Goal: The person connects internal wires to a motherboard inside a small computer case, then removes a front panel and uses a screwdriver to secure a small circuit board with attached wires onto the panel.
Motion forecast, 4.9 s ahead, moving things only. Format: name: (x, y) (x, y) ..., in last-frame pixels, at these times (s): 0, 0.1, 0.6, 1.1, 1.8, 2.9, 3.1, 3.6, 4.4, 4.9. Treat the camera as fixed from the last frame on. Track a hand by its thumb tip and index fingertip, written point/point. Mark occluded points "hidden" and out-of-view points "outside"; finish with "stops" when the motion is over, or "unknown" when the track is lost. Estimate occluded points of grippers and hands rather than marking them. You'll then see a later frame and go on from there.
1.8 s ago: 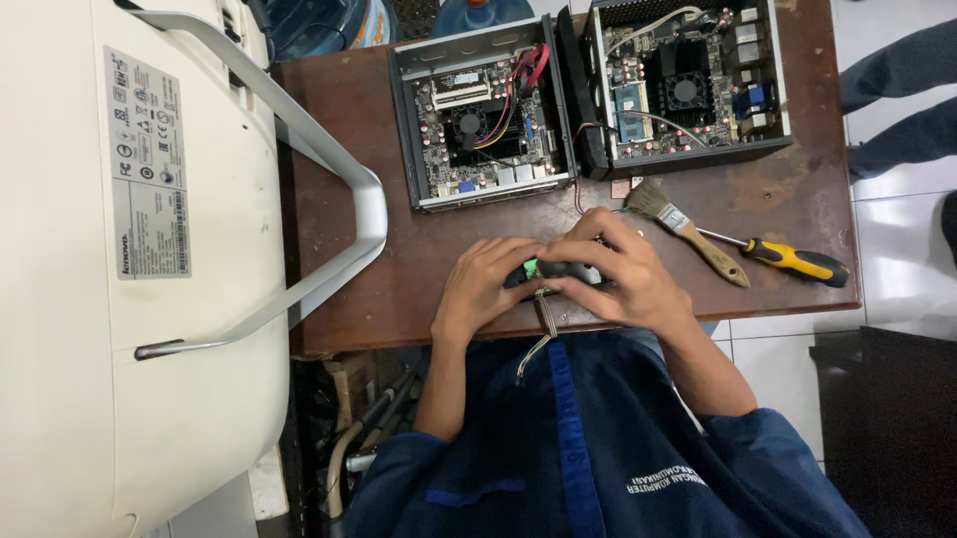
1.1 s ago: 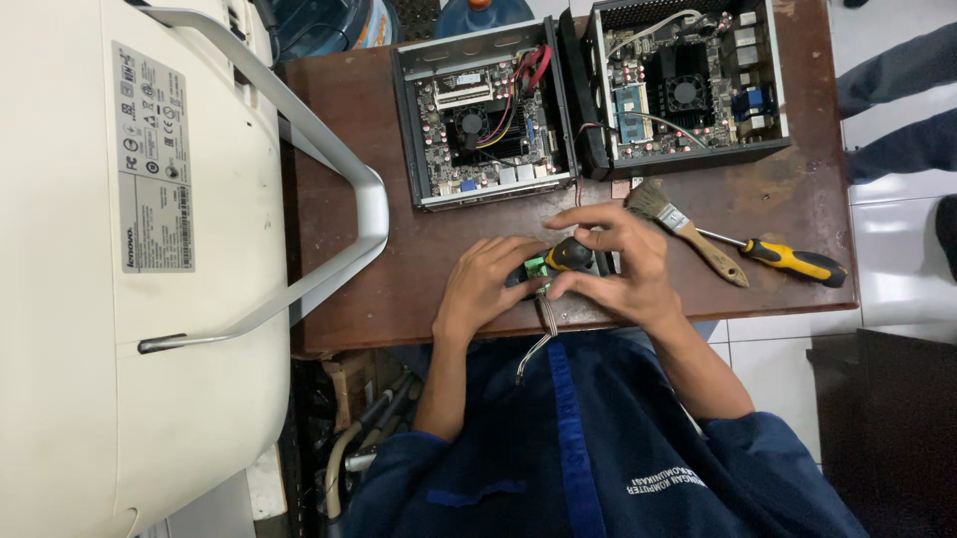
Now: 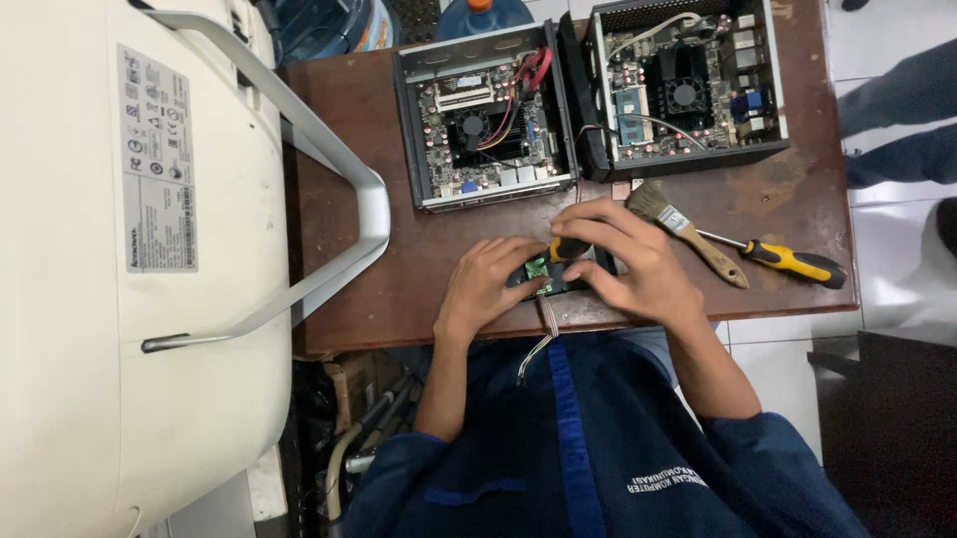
yellow and black screwdriver: (564, 250) (561, 248) (559, 254) (552, 258) (541, 257) (543, 252) (541, 253) (543, 249) (541, 255) (539, 261)
left hand: (546, 282)/(548, 248) (547, 281)/(548, 249) (548, 283)/(545, 250) (548, 282)/(544, 251) (547, 282)/(535, 259) (542, 276)/(537, 256) (526, 261)/(539, 242) (516, 252)/(537, 243) (523, 263)/(539, 240) (518, 252)/(537, 248)
right hand: (557, 266)/(554, 233) (562, 259)/(555, 229) (568, 259)/(559, 237) (565, 260)/(545, 245) (543, 270)/(523, 248) (547, 273)/(530, 246) (549, 249)/(525, 246) (555, 244)/(528, 244) (539, 267)/(534, 251) (542, 266)/(526, 255)

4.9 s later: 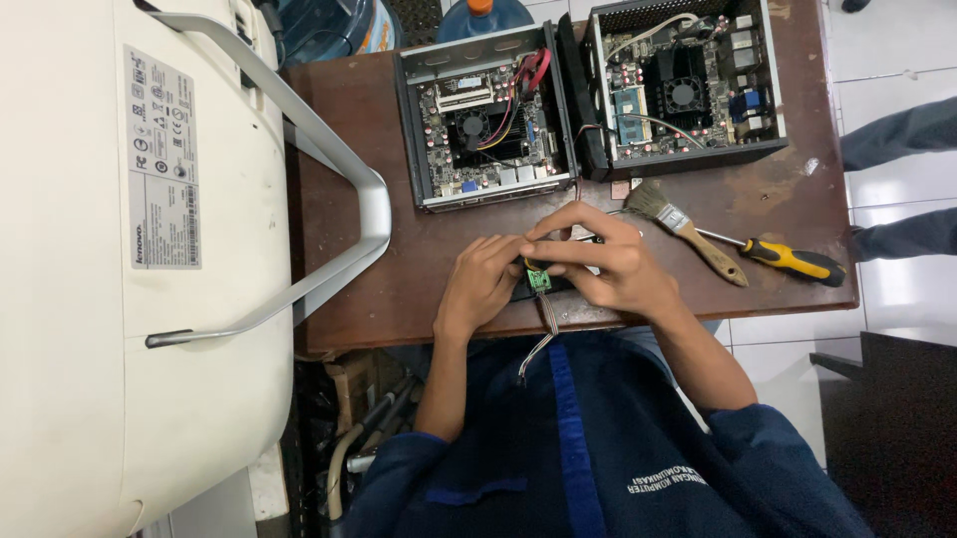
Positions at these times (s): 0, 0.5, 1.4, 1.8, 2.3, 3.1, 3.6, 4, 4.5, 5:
yellow and black screwdriver: (540, 259) (542, 254) (543, 255) (544, 254) (545, 257) (540, 262) (552, 256) (639, 208) (628, 209) (615, 232)
left hand: (519, 251)/(538, 247) (523, 257)/(540, 240) (531, 263)/(541, 251) (531, 261)/(542, 248) (535, 262)/(542, 246) (539, 266)/(544, 241) (537, 267)/(539, 259) (539, 262)/(538, 251) (529, 259)/(532, 250) (534, 278)/(539, 261)
right hand: (543, 263)/(527, 253) (537, 277)/(537, 248) (539, 263)/(533, 250) (538, 257)/(534, 246) (539, 267)/(534, 247) (541, 273)/(529, 260) (554, 267)/(550, 237) (649, 217)/(673, 184) (660, 226)/(683, 203) (644, 260)/(649, 238)

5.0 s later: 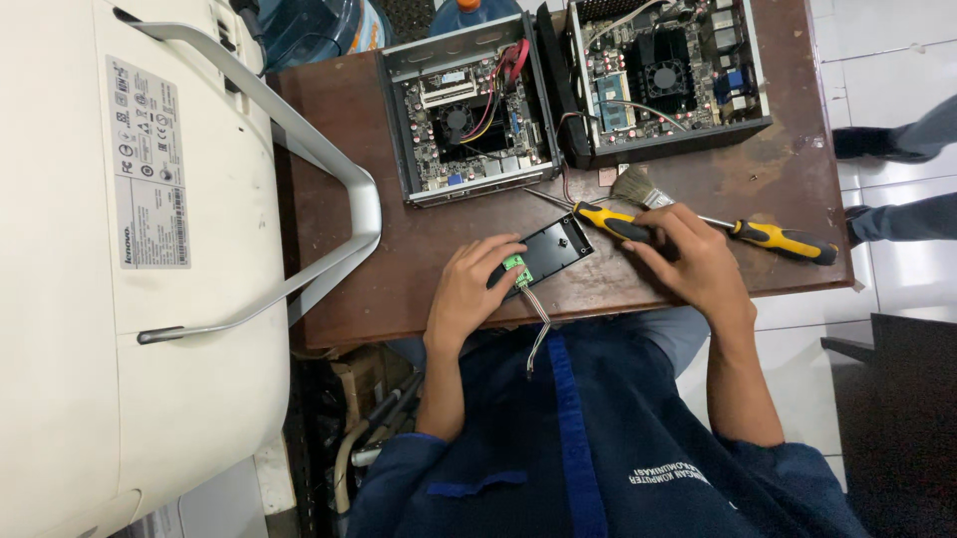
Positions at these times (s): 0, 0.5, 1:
left hand: (522, 267)/(526, 250) (505, 303)/(500, 263) (512, 303)/(497, 271)
right hand: (631, 245)/(635, 222) (624, 241)/(624, 223) (616, 193)/(628, 174)

